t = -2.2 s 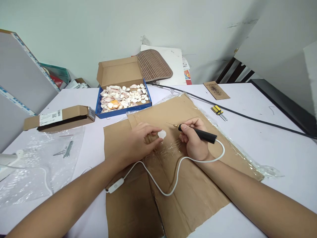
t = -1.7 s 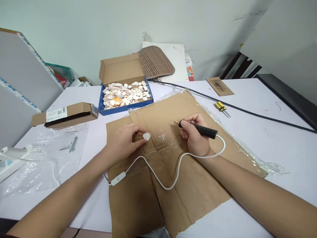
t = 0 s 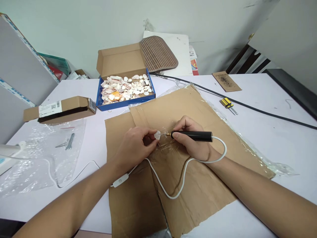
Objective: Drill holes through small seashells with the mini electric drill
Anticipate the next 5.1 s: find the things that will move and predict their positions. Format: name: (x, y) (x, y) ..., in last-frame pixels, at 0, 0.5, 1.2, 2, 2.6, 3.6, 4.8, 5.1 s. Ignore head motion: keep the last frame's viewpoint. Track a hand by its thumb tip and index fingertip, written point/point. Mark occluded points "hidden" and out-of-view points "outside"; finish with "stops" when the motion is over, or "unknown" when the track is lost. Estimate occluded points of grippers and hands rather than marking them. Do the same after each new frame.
small white seashell: (158, 135) (157, 135) (157, 135) (157, 135) (160, 139) (160, 139) (171, 103) hidden
black mini electric drill with white cord: (192, 136) (191, 136) (191, 136) (197, 134) (201, 129) (200, 129) (202, 127) (205, 129)
left hand: (156, 140)/(157, 135) (156, 140)/(158, 135) (155, 140)/(157, 134) (154, 140)/(157, 135) (152, 146)/(153, 136) (125, 167)/(122, 167) (169, 114)/(173, 96) unknown
right hand: (170, 133)/(177, 133) (168, 133)/(177, 134) (170, 133)/(176, 133) (175, 130)/(182, 131) (180, 122)/(187, 122) (179, 122)/(186, 123) (181, 118)/(186, 120) (182, 119)/(186, 123)

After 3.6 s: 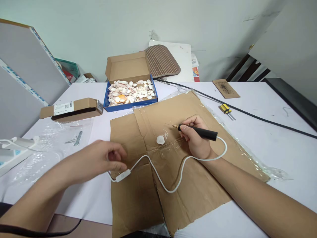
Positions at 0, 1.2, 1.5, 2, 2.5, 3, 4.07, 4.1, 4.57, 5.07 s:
small white seashell: (160, 139) (171, 106) (189, 81) hidden (166, 123) (162, 138) (162, 138) (162, 138) (162, 138) (163, 143)
black mini electric drill with white cord: (198, 132) (200, 129) (202, 131) (202, 132) (201, 131) (197, 133) (196, 135) (196, 135) (196, 138) (205, 130)
left hand: (127, 162)/(125, 163) (169, 115)/(173, 100) (186, 103)/(192, 60) unknown
right hand: (179, 124)/(185, 126) (181, 121)/(185, 123) (182, 122)/(186, 125) (181, 123)/(184, 122) (182, 123)/(186, 123) (178, 133)/(182, 134) (178, 134)/(182, 135) (178, 134)/(182, 135) (178, 137)/(181, 138) (186, 119)/(191, 120)

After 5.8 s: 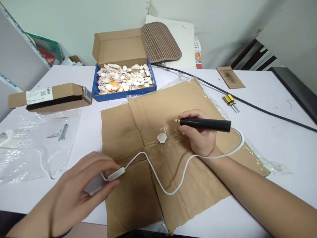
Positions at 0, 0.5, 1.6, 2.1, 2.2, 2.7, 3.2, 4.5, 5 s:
black mini electric drill with white cord: (205, 124) (204, 124) (211, 120) (205, 125) (204, 126) (198, 128) (201, 124) (193, 125) (192, 125)
left hand: (115, 175)/(119, 170) (107, 179)/(122, 173) (147, 143)/(144, 138) (161, 141)/(161, 137) (161, 141)/(161, 137) (160, 143)/(165, 139) (158, 138)/(163, 137) stops
right hand: (178, 126)/(178, 119) (178, 124)/(184, 117) (184, 122)/(185, 115) (173, 134)/(177, 126) unknown

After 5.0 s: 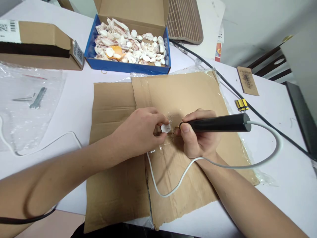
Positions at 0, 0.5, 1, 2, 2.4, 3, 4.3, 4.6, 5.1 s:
black mini electric drill with white cord: (214, 124) (213, 124) (213, 124) (213, 124) (236, 138) (224, 141) (218, 141) stops
right hand: (180, 124)/(183, 122) (178, 125)/(182, 121) (179, 126)/(182, 122) (179, 125)/(183, 121) (205, 117)/(226, 112) (193, 126)/(199, 126) (189, 131)/(196, 132) stops

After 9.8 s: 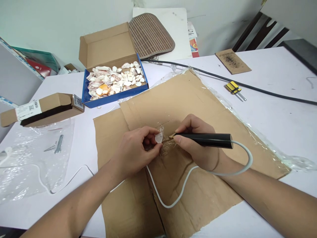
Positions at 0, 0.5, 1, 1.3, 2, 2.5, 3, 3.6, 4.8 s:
black mini electric drill with white cord: (203, 139) (202, 139) (202, 139) (203, 140) (203, 142) (203, 142) (202, 141) (202, 146) (202, 146)
right hand: (173, 135)/(179, 136) (174, 136)/(178, 136) (173, 136)/(179, 137) (174, 136)/(179, 136) (175, 140)/(180, 138) (175, 139)/(180, 138) (171, 134)/(180, 138) (171, 142)/(179, 140) (172, 140)/(179, 140)

